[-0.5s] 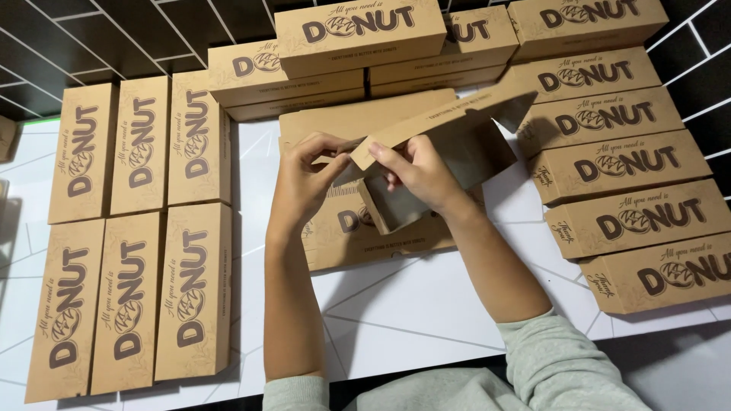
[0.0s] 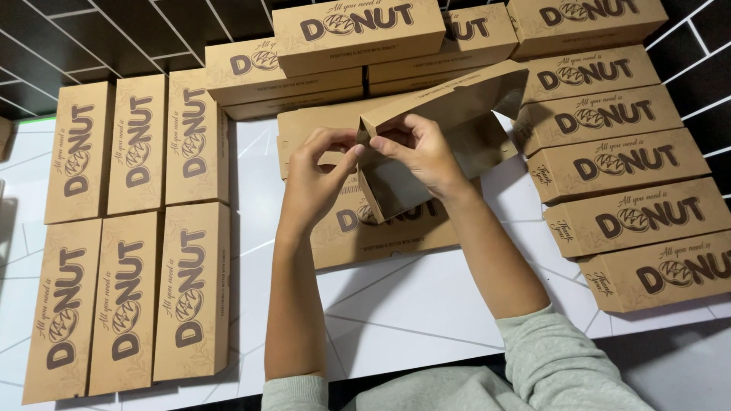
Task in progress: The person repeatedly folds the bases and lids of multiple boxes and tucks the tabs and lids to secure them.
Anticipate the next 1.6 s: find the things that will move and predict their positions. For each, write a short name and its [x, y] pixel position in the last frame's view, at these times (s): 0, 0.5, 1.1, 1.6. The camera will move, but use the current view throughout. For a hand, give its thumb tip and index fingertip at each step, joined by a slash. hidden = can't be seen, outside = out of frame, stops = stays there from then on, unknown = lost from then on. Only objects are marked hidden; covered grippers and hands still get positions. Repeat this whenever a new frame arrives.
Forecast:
left hand: [363, 148]/[358, 135] [367, 152]/[359, 138] [373, 155]/[364, 144] [358, 152]/[340, 132]
right hand: [371, 141]/[375, 129] [377, 138]/[376, 132] [377, 141]/[377, 128] [374, 150]/[356, 133]

